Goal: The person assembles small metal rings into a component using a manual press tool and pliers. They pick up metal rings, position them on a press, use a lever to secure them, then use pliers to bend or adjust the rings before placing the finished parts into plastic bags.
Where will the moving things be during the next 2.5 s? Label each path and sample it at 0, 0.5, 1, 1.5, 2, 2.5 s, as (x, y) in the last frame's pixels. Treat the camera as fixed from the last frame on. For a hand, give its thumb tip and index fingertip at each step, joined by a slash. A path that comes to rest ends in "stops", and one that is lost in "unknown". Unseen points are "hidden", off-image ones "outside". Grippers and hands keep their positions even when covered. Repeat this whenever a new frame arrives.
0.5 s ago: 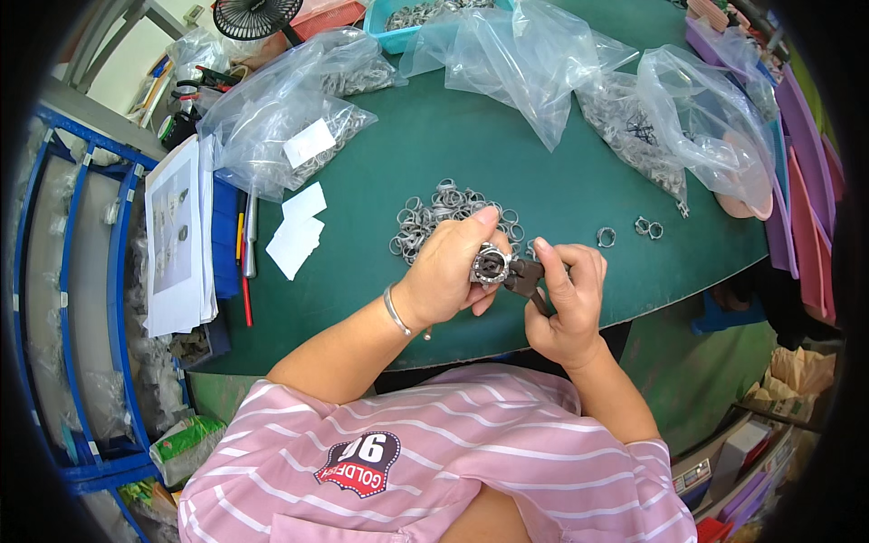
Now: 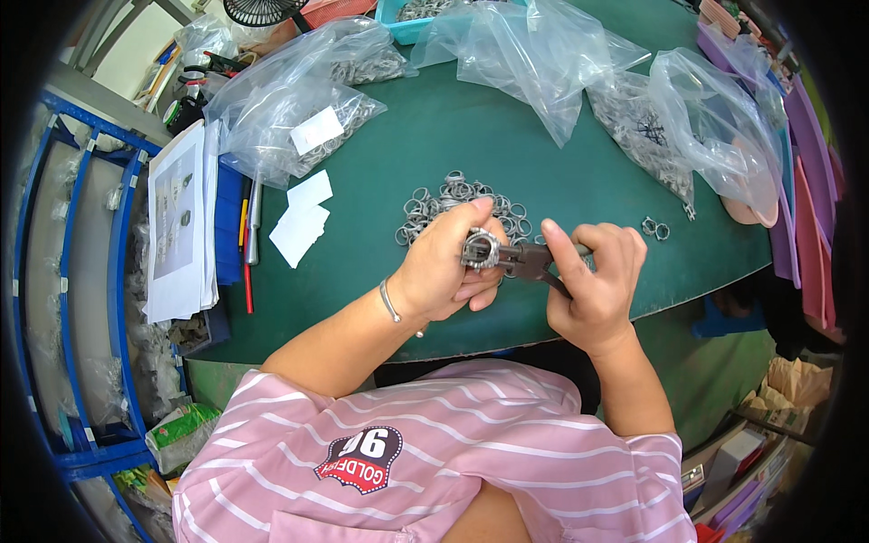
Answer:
dark metal pliers: (536, 262) (545, 248) (492, 248) (480, 243) (488, 272) (495, 271)
stack of silver metal rings: (479, 250) (443, 211) (443, 220) (431, 217) (467, 259) (486, 242)
left hand: (474, 192)/(490, 254) (412, 172)/(447, 212) (411, 203)/(447, 194) (405, 209)/(417, 198) (446, 202)/(465, 239) (483, 175)/(502, 234)
right hand: (565, 275)/(543, 224) (572, 304)/(553, 233) (493, 281)/(488, 224) (464, 262)/(473, 232) (462, 280)/(480, 245) (491, 292)/(499, 253)

